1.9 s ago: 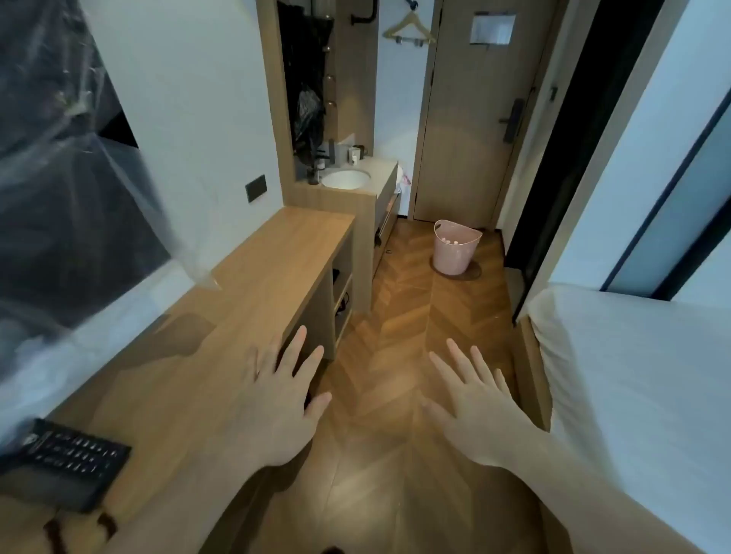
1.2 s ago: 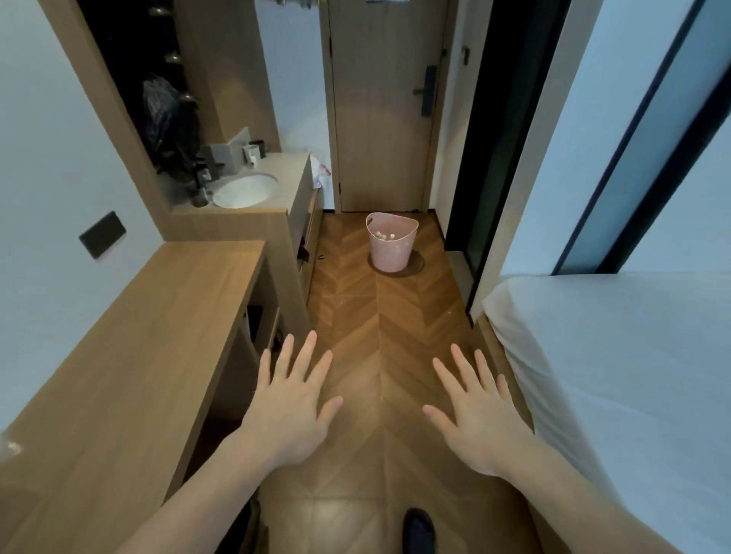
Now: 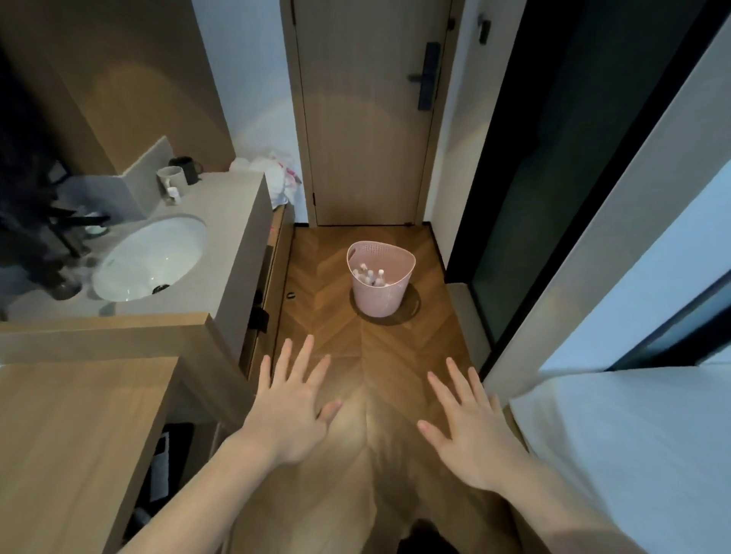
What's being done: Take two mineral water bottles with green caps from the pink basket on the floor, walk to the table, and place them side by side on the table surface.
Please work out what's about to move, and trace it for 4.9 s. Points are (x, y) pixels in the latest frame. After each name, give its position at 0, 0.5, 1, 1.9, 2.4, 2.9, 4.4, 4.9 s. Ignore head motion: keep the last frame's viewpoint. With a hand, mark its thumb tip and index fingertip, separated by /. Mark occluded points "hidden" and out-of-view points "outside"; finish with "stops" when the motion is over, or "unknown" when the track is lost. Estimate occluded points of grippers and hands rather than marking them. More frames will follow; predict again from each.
green-capped water bottle: hidden (368, 283) (368, 283) (368, 283) hidden hidden (318, 173) (324, 185)
green-capped water bottle: hidden hidden hidden (376, 286) (376, 286) (376, 293) (336, 167) (320, 180)
left hand: (344, 389)/(331, 348) (352, 282)/(344, 263) (351, 239)/(347, 229) (359, 247)/(360, 244) (369, 280)/(367, 280) (367, 291)/(371, 287) (319, 177)/(312, 177) (312, 189)/(309, 190)
right hand: (419, 412)/(430, 364) (405, 288)/(412, 269) (396, 238)/(398, 226) (382, 247)/(383, 248) (383, 285)/(382, 286) (376, 296)/(374, 296) (336, 174)/(336, 173) (320, 187)/(313, 185)

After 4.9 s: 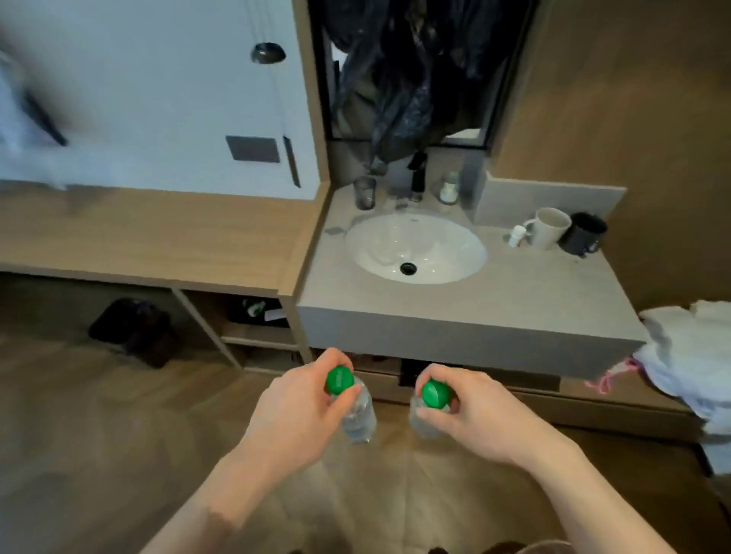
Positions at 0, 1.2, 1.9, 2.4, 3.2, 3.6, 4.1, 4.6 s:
green-capped water bottle: (353, 406) outside outside outside outside outside outside outside
green-capped water bottle: (428, 411) outside outside outside outside outside outside outside
left hand: (359, 383)/(349, 375) outside outside outside outside outside outside outside
right hand: (415, 411)/(419, 397) outside outside outside outside outside outside outside

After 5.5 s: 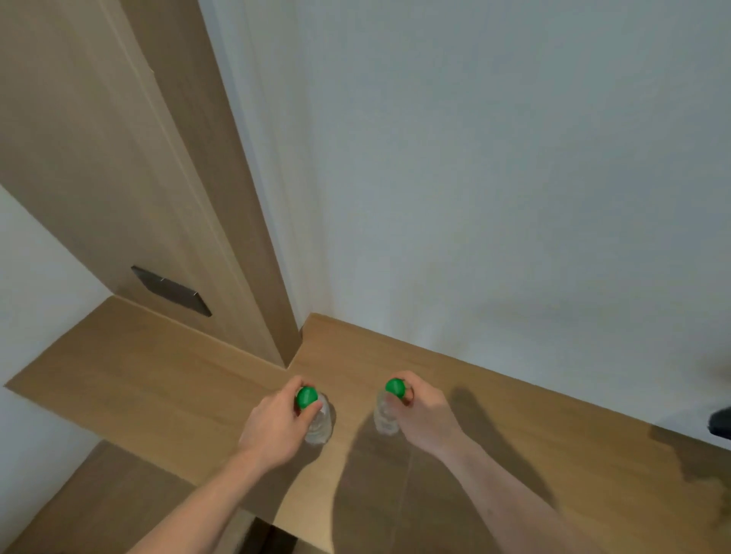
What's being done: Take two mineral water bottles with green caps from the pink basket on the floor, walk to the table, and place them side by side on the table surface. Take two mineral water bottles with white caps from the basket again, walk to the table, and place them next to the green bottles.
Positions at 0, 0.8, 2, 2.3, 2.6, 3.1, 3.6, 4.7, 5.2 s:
green-capped water bottle: (315, 416) (340, 470) hidden hidden hidden hidden hidden hidden hidden
green-capped water bottle: (389, 408) (432, 453) hidden hidden hidden hidden hidden hidden hidden
left hand: (320, 400)/(312, 393) outside/(442, 491) unknown
right hand: (392, 392)/(391, 398) outside/(610, 528) unknown

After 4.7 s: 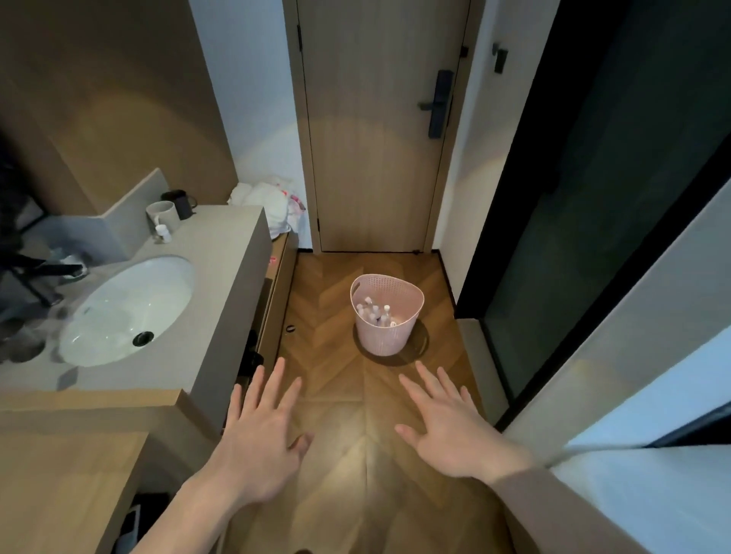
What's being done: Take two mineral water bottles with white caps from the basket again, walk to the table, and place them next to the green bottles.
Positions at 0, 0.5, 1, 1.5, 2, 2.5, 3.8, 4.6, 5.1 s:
white-capped bottle with blue label: hidden hidden (372, 319) (372, 319) (372, 319) hidden (346, 240) (316, 234) (299, 309)
white-capped bottle with blue label: hidden hidden (383, 322) (383, 322) (383, 322) (383, 321) (374, 251) (332, 230) (294, 292)
left hand: (315, 419)/(300, 365) (328, 304)/(327, 277) (357, 265)/(356, 252) (365, 252)/(364, 245) (362, 276)/(364, 262) (371, 317)/(374, 308) (346, 236)/(345, 237) (310, 227)/(306, 228) (283, 293)/(277, 302)
right hand: (397, 418)/(400, 366) (384, 310)/(396, 286) (398, 264)/(404, 250) (394, 252)/(396, 243) (382, 290)/(386, 292) (383, 319)/(383, 313) (371, 239)/(371, 242) (329, 218)/(326, 216) (283, 272)/(279, 272)

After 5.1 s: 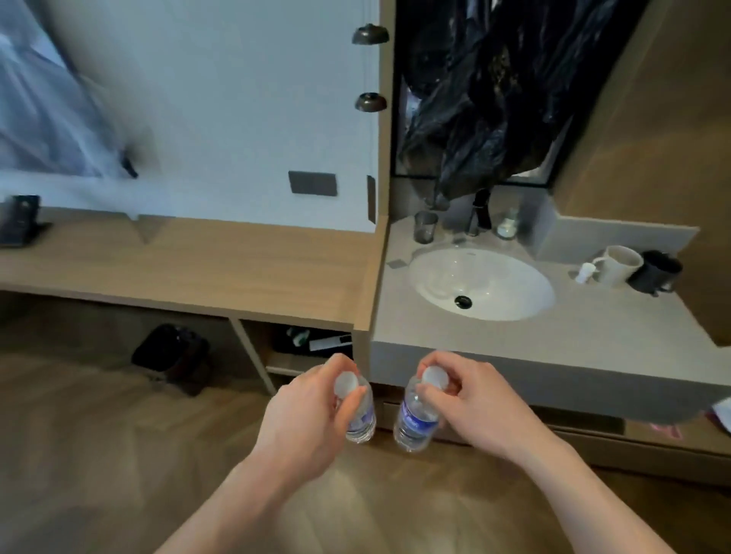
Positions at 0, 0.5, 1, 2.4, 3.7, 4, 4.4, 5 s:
white-capped bottle with blue label: (356, 410) (99, 379) (1, 297) outside outside outside outside outside
white-capped bottle with blue label: (419, 414) (185, 361) (77, 270) outside outside outside outside outside
left hand: (366, 382)/(357, 377) (101, 343)/(93, 343) outside outside outside outside outside outside
right hand: (421, 386)/(422, 381) (180, 332)/(183, 330) (64, 254)/(65, 253) outside outside outside outside outside

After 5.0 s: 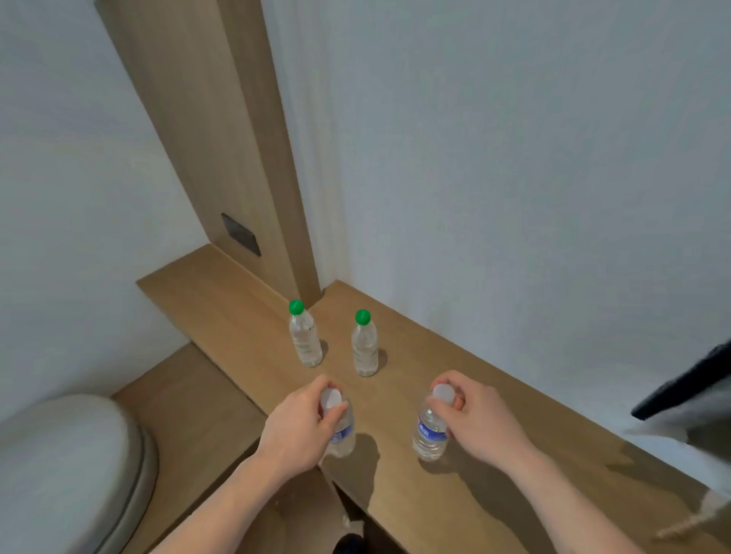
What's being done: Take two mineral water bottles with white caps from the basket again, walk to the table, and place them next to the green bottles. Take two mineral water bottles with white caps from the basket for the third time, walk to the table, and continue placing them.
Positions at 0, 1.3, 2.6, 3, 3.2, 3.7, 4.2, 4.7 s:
white-capped bottle with blue label: (337, 424) (331, 354) hidden hidden hidden hidden hidden hidden
white-capped bottle with blue label: (434, 425) (388, 355) hidden hidden hidden hidden hidden hidden
left hand: (345, 398)/(338, 393) (354, 374)/(367, 348) unknown
right hand: (429, 397)/(434, 398) (415, 405)/(441, 373) unknown

